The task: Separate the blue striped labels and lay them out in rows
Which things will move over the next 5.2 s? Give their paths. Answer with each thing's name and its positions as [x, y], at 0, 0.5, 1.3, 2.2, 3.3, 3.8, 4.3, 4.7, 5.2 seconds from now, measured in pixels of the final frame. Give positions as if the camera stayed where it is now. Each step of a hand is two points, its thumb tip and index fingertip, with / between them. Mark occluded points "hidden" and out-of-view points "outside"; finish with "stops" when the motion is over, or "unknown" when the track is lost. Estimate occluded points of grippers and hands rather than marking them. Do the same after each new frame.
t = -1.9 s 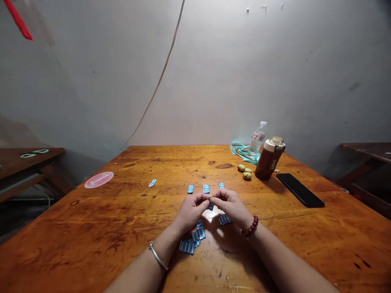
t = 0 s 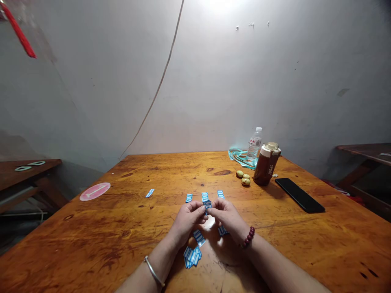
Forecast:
stack of blue striped labels: [207, 206] [207, 206] [194, 196] [195, 195] [202, 202] [209, 208] [202, 203] stops
left hand: [206, 207]/[207, 209] [207, 207]/[208, 210] [194, 197]/[196, 201] [194, 198]/[195, 200] [203, 203]/[202, 208] [209, 209]/[208, 214] [204, 205]/[202, 210] stops
right hand: [207, 208]/[214, 211] [207, 208]/[213, 210] [207, 218]/[208, 219] [236, 219]/[233, 214] [225, 200]/[226, 198] [214, 206]/[212, 207] [230, 195]/[229, 196] [232, 219]/[228, 217] [231, 222]/[227, 220]

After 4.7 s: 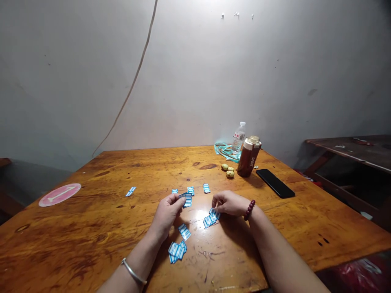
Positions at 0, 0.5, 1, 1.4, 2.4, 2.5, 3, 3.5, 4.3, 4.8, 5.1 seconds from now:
stack of blue striped labels: [186, 196] [186, 197] [187, 198] [192, 199] [192, 201] [192, 201] [183, 194] [180, 192] [191, 203] [193, 205] [194, 208]
left hand: [186, 199]/[185, 204] [187, 199]/[186, 204] [188, 200]/[187, 204] [191, 201]/[189, 206] [191, 201]/[191, 204] [192, 201]/[192, 203] [184, 197]/[183, 199] [179, 194]/[179, 197] [194, 204]/[192, 208] [191, 203]/[194, 210] [194, 209]/[194, 217]
right hand: [217, 212]/[213, 210] [216, 214]/[212, 213] [210, 196]/[211, 195] [197, 206]/[194, 195] [193, 207]/[193, 202] [193, 207]/[193, 203] [198, 196]/[198, 196] [205, 218]/[204, 220] [194, 203]/[197, 204] [196, 203]/[201, 206] [195, 209]/[195, 207]

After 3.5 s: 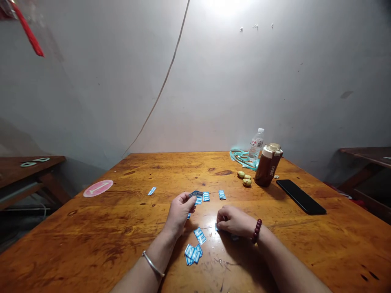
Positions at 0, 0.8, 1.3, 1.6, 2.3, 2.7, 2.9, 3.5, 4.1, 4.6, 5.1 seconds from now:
stack of blue striped labels: [197, 195] [208, 206] [210, 208] [211, 211] [208, 212] [206, 213] [208, 211] [208, 204] [210, 205] [205, 213] [205, 209]
left hand: [197, 196]/[196, 199] [211, 208]/[209, 211] [208, 206]/[210, 213] [211, 212]/[211, 220] [206, 206]/[213, 211] [206, 206]/[213, 211] [206, 204]/[214, 210] [210, 205]/[214, 210] [211, 207]/[214, 211] [190, 193]/[192, 193] [206, 218]/[207, 224]
right hand: [221, 224]/[220, 226] [211, 207]/[214, 208] [213, 206]/[217, 210] [212, 212]/[212, 210] [212, 208]/[209, 199] [212, 207]/[209, 204] [213, 205]/[213, 210] [213, 204]/[212, 207] [213, 201]/[215, 205] [211, 208]/[208, 210] [211, 207]/[209, 210]

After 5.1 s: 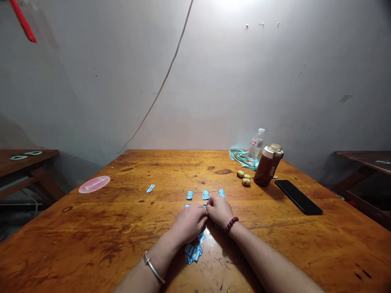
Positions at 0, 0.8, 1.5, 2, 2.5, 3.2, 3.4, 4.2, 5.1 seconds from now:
stack of blue striped labels: hidden [222, 225] [216, 212] [207, 203] [210, 209] [197, 196] [198, 196] [207, 205] [209, 205]
blue striped label: [202, 237] [202, 237] [202, 237] [202, 237] [202, 237] [200, 230] [202, 234] [209, 215] hidden
left hand: [207, 217]/[207, 223] [208, 216]/[210, 220] [216, 213]/[217, 214] [207, 203]/[206, 207] [212, 204]/[210, 209] [196, 194]/[197, 196] [198, 194]/[198, 197] [206, 202]/[205, 205] [211, 206]/[210, 208]
right hand: [211, 206]/[209, 209] [226, 216]/[225, 213] [219, 213]/[219, 215] [234, 232]/[231, 230] [212, 211]/[217, 212] [201, 234]/[198, 231] [206, 232]/[201, 229] [214, 208]/[213, 212] [215, 204]/[212, 208]

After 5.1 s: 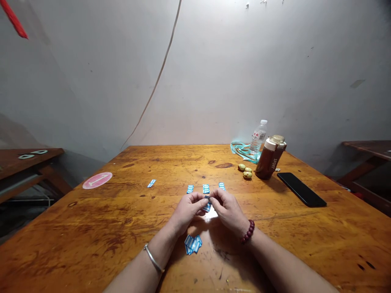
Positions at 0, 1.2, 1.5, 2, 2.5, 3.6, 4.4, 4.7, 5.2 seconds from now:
stack of blue striped labels: [207, 198] [199, 191] [205, 193] [209, 197] [192, 185] [198, 190] [207, 197] stops
blue striped label: [192, 243] [214, 195] [214, 195] hidden hidden hidden hidden hidden hidden
blue striped label: hidden [197, 231] [197, 231] [197, 231] [197, 231] [204, 219] [212, 197] hidden hidden
left hand: [209, 199]/[209, 200] [200, 191]/[199, 194] [205, 194]/[204, 195] [206, 196]/[205, 199] [193, 186]/[193, 187] [199, 190]/[199, 192] [208, 198]/[208, 200] stops
right hand: [213, 197]/[210, 201] [210, 197]/[212, 201] [210, 196]/[212, 199] [207, 200]/[215, 203] [203, 220]/[204, 219] [206, 222]/[201, 220] [211, 200]/[214, 196] [209, 201]/[211, 197] [211, 197]/[212, 198]

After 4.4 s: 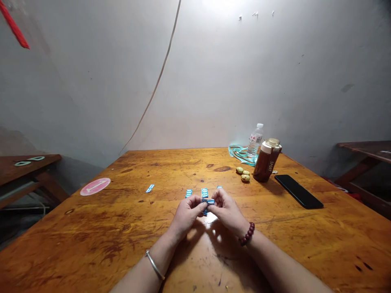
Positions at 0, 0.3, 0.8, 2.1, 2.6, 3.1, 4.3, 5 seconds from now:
right hand: [210, 205]/[213, 202] [207, 206]/[209, 202] [210, 202]/[210, 204] [210, 203]/[205, 199] [211, 200]/[205, 197] [211, 201]/[206, 193] [211, 202]/[211, 206] [208, 202]/[209, 206]

